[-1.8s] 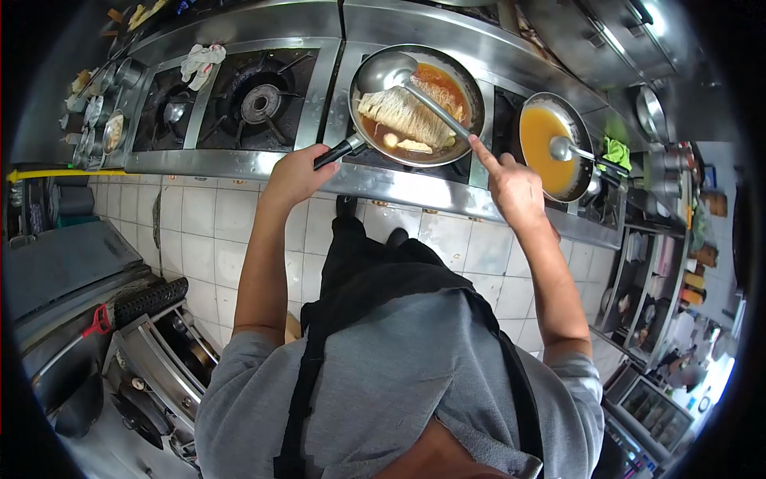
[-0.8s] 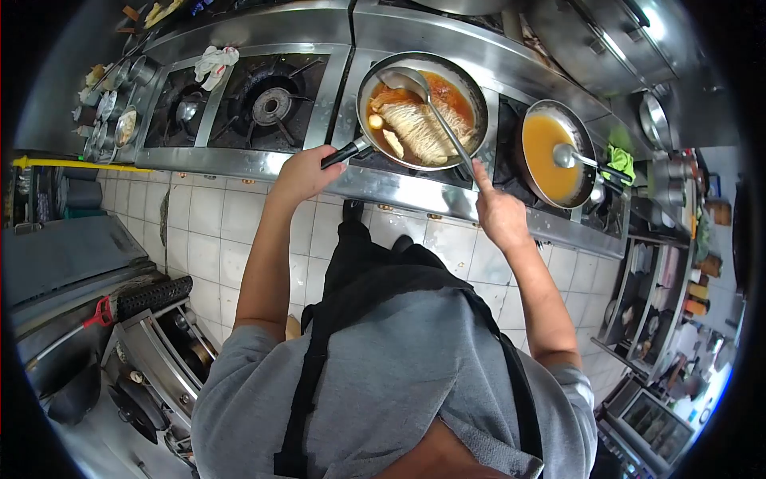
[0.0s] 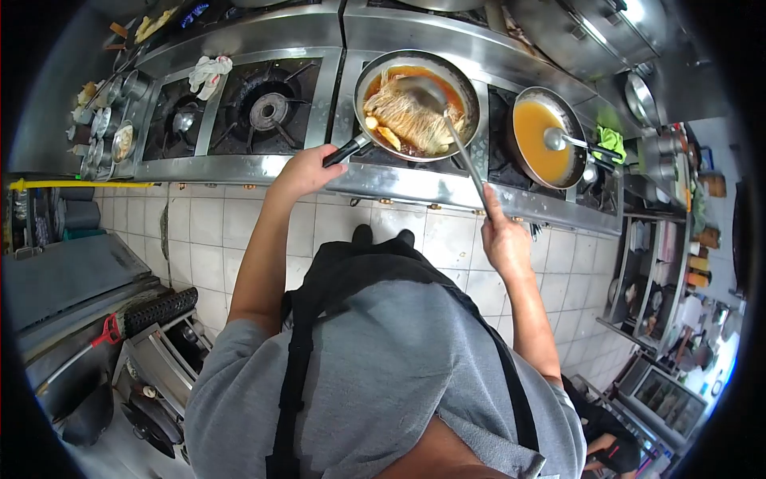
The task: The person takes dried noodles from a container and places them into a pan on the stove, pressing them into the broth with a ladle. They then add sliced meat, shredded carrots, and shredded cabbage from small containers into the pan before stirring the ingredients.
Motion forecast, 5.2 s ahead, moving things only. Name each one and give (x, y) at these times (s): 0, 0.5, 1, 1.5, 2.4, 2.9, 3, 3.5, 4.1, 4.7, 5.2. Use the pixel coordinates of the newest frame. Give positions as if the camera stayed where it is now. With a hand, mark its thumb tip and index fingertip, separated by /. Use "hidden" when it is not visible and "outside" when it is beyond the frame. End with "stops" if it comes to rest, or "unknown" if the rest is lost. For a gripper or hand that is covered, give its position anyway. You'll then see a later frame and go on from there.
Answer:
long steel ladle with wooden handle: (461, 148) (452, 141) (471, 134) (469, 151) (462, 152) (428, 149) (429, 142) (432, 138) (446, 116) (469, 129) (472, 158)
left hand: (343, 170)/(336, 159) (330, 181)/(326, 156) (329, 181)/(325, 156) (328, 179)/(325, 155) (342, 218)/(336, 215) (397, 198)/(390, 182) (397, 196)/(391, 185) (392, 204)/(383, 194) (313, 235)/(307, 235) (305, 245)/(299, 239) (311, 244)/(305, 238)
right hand: (489, 225)/(487, 186) (474, 217)/(475, 178) (489, 198)/(492, 162) (499, 214)/(496, 179) (478, 229)/(485, 192) (448, 227)/(457, 189) (445, 226)/(451, 188) (453, 214)/(454, 173) (480, 190)/(471, 152) (494, 208)/(492, 165) (471, 213)/(485, 184)

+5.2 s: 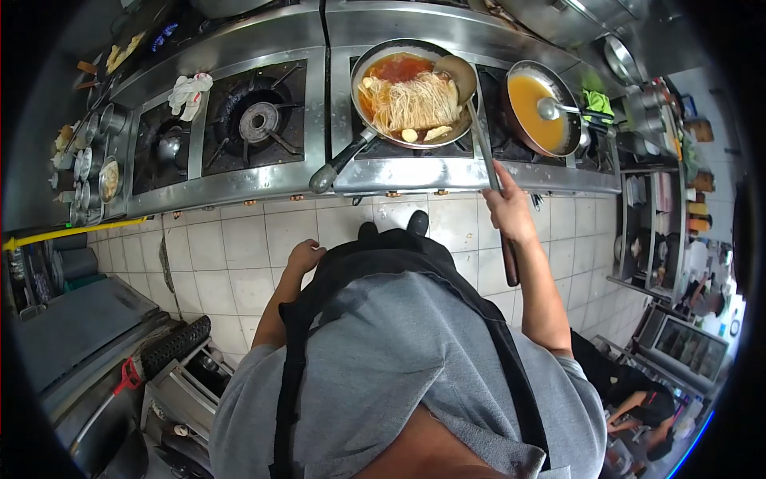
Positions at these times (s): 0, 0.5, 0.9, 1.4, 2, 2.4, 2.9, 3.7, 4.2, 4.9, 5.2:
long steel ladle with wooden handle: (481, 138) (478, 153) (470, 122) (468, 148) (459, 118) (449, 93) (464, 95) (446, 127) (425, 134) (477, 158) (480, 148)
right hand: (489, 192)/(497, 162) (501, 220)/(503, 181) (499, 188)/(496, 152) (496, 221)/(498, 179) (503, 175)/(485, 145) (497, 155)/(481, 123) (514, 155)/(497, 118) (459, 179)/(462, 147) (436, 165)/(432, 145) (502, 229)/(502, 191) (510, 221)/(504, 185)

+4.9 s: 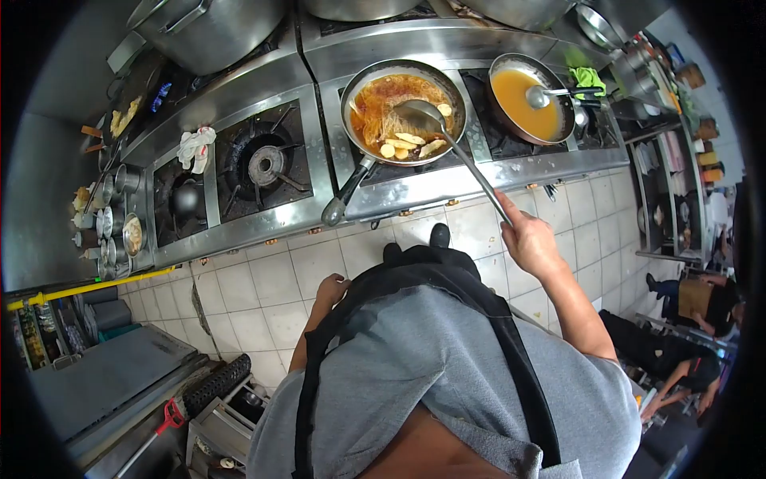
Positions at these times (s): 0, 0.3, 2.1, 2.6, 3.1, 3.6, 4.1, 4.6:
long steel ladle with wooden handle: (469, 164) (471, 153) (476, 155) (455, 142) (435, 131) (441, 136) (464, 141) (452, 149)
right hand: (507, 229)/(500, 192) (515, 219)/(503, 185) (498, 210)/(497, 179) (485, 202)/(479, 169) (490, 175)/(465, 153) (490, 180)/(469, 154) (493, 198)/(490, 166) (488, 209)/(485, 178)

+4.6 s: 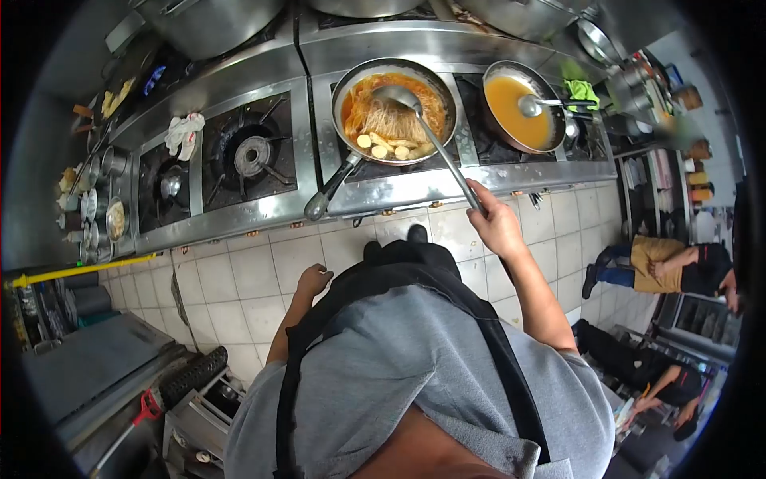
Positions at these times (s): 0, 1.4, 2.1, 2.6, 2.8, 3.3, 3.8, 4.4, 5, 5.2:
long steel ladle with wooden handle: (440, 151) (474, 124) (277, 169) (214, 169) (194, 171) (195, 161) stops
left hand: (333, 274)/(325, 272) (340, 301)/(333, 298) (298, 380)/(301, 382) (264, 361)/(267, 362) (240, 356)/(242, 359) (185, 312)/(185, 312) (100, 235)/(102, 233) (105, 243)/(105, 250) (118, 233)/(123, 230) (116, 235)/(120, 233)
right hand: (472, 213)/(472, 182) (494, 185)/(496, 162) (258, 220)/(258, 217) (187, 201)/(189, 202) (166, 200)/(172, 202) (171, 197)/(173, 199) (172, 193)/(176, 196) (137, 237)/(141, 233) (129, 244)/(132, 239) (135, 253)/(139, 247)

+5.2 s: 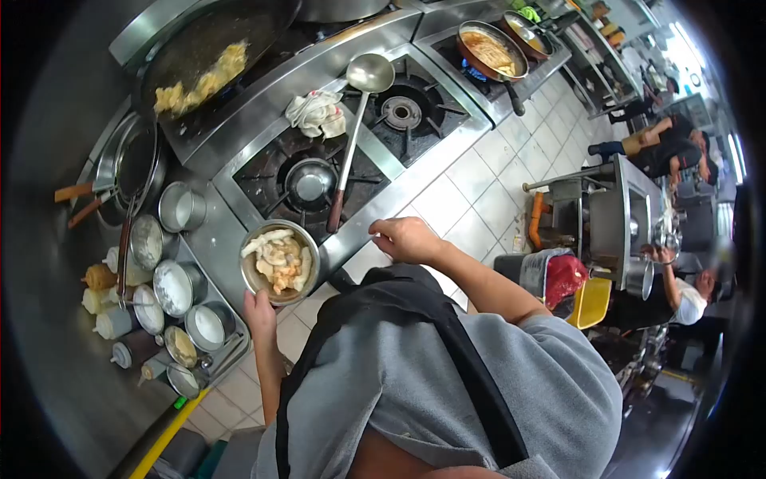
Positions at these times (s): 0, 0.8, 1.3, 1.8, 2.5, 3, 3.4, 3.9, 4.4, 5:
long steel ladle with wooden handle: (356, 134) (356, 134) (356, 134) (356, 134) (356, 134) (356, 134) (356, 134) (375, 121) (507, 78) (552, 74)
shallow steel bowl: (279, 261) (495, 207) (503, 138) (523, 46) (529, 40) (438, 141) (262, 275) (247, 267) stops
pale sliced meat: (279, 261) (482, 209) (491, 144) (525, 45) (499, 65) stops
left hand: (263, 288)/(264, 283) (462, 209)/(458, 204) (468, 150)/(461, 148) (449, 138)/(444, 137) (495, 149)/(484, 147) (428, 174)/(416, 172) (275, 299)/(274, 298) (297, 310)/(297, 308) (399, 243)/(399, 246) (456, 210)/(451, 215)
right hand: (379, 241)/(376, 233) (525, 207)/(513, 209) (521, 151)/(517, 159) (541, 55)/(541, 48) (547, 51)/(541, 50) (466, 127)/(451, 131) (368, 127)/(366, 130) (370, 119)/(367, 121) (519, 96)/(513, 81) (570, 91)/(562, 78)

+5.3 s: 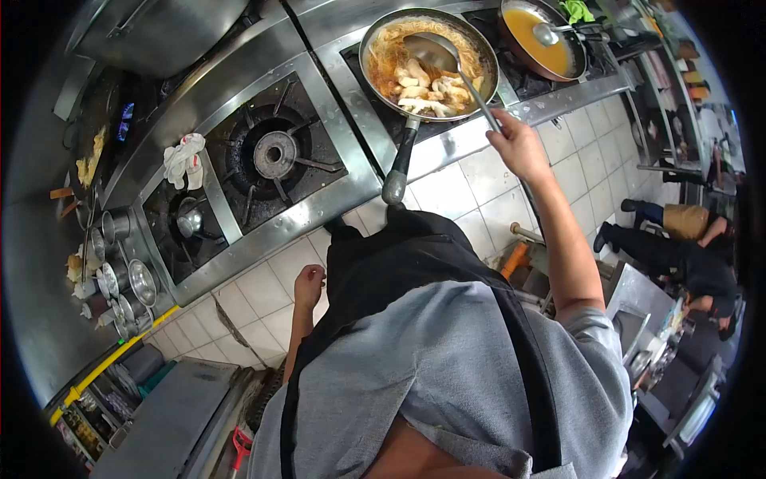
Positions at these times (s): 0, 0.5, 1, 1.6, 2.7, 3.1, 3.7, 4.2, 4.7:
long steel ladle with wooden handle: (481, 105) (473, 89) (465, 75) (496, 82) (491, 95) (473, 112) (486, 135) (470, 135) (460, 142)
left hand: (320, 267)/(320, 267) (324, 273)/(324, 274) (327, 278)/(327, 277) (327, 279)/(327, 279) (368, 195)/(367, 184) (387, 198)/(381, 184) (369, 221)/(368, 210) (360, 227)/(360, 215) (332, 237)/(334, 227)
right hand: (491, 134)/(492, 113) (497, 121)/(489, 95) (497, 96)/(470, 71) (509, 117)/(509, 88) (503, 125)/(501, 97) (488, 149)/(483, 118) (499, 170)/(500, 140) (481, 170)/(479, 138) (472, 183)/(471, 153)

